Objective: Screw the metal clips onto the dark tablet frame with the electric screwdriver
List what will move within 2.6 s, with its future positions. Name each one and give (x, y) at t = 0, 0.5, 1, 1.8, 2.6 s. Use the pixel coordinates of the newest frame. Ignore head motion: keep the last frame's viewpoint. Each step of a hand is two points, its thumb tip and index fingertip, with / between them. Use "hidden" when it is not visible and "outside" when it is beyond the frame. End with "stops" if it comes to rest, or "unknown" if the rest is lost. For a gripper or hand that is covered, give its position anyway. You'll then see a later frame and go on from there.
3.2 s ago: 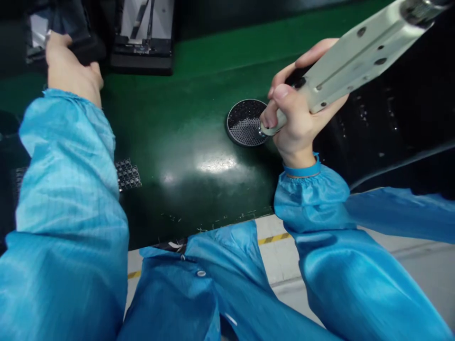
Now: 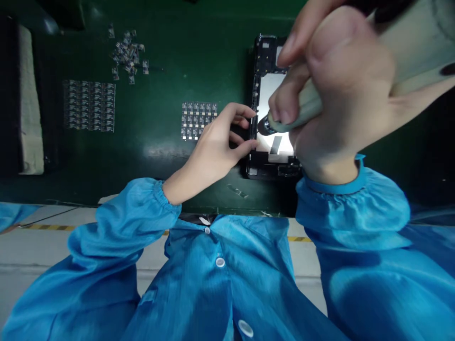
dark tablet frame: (274, 106) (270, 105) (274, 104) (341, 95) (308, 108)
left hand: (250, 143)/(254, 119) (252, 142)/(257, 124) (250, 141)/(255, 122) (258, 151)/(257, 100) (253, 141)/(260, 125)

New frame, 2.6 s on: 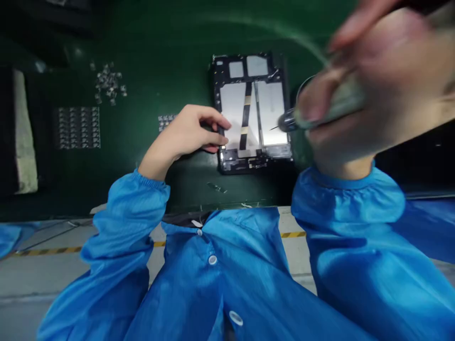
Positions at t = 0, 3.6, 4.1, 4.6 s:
pale electric screwdriver: (355, 95) outside outside hidden
dark tablet frame: (252, 114) outside stops
dark tablet frame: hidden hidden (249, 117) (243, 128)
small sheet of metal clips: (167, 123) (167, 123) (167, 123) (185, 136)
right hand: (370, 32)/(317, 53) outside (420, 30)/(420, 3) unknown

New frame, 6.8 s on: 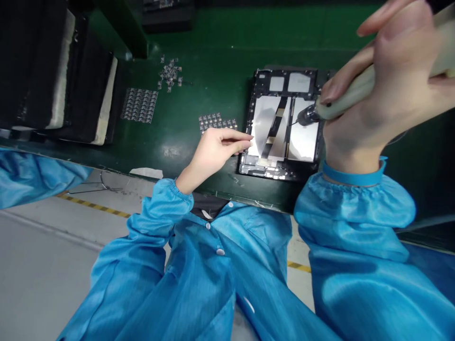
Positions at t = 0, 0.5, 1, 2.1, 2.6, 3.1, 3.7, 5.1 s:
pale electric screwdriver: hidden hidden hidden (279, 97) (279, 98) (284, 100) (289, 101) (304, 92)
dark tablet frame: (282, 124) (282, 124) (273, 120) (268, 121) (267, 120) (265, 118) stops

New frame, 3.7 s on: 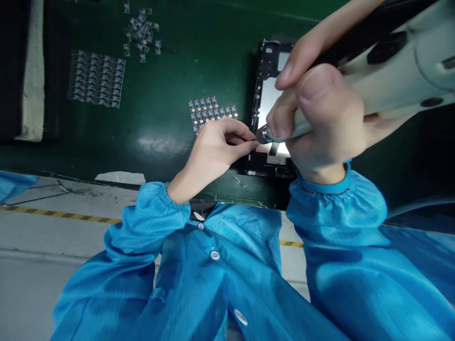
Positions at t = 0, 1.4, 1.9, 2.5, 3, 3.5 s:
pale electric screwdriver: (387, 76) (364, 67) hidden hidden hidden hidden
dark tablet frame: (272, 106) (267, 105) (287, 145) (308, 106) (310, 105) (301, 109)
left hand: (255, 146)/(253, 143) (255, 145)/(258, 127) (259, 145)/(248, 130) (255, 143)/(241, 132) (253, 145)/(239, 132) (254, 143)/(253, 134)

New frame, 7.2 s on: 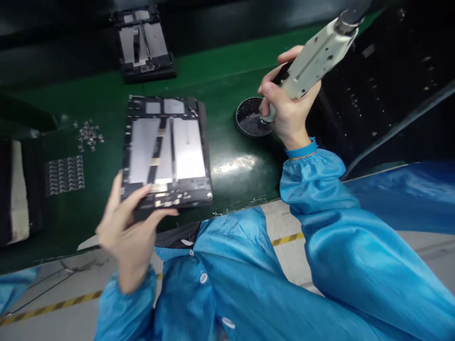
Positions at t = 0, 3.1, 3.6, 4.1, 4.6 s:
pale electric screwdriver: (313, 62) hidden (151, 153) (219, 114) (294, 71)
dark tablet frame: (166, 152) (198, 143) (188, 146) (188, 147) (200, 142)
left hand: (175, 202)/(149, 185) (191, 173)/(187, 159) (194, 171)/(186, 162) (191, 172)/(186, 162) (189, 172)/(181, 165)

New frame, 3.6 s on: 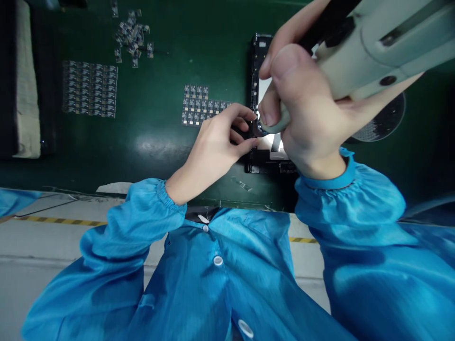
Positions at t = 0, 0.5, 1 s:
dark tablet frame: (269, 102) (265, 104) (289, 103)
left hand: (254, 142)/(252, 126) (248, 141)/(252, 126) (253, 141)/(243, 127)

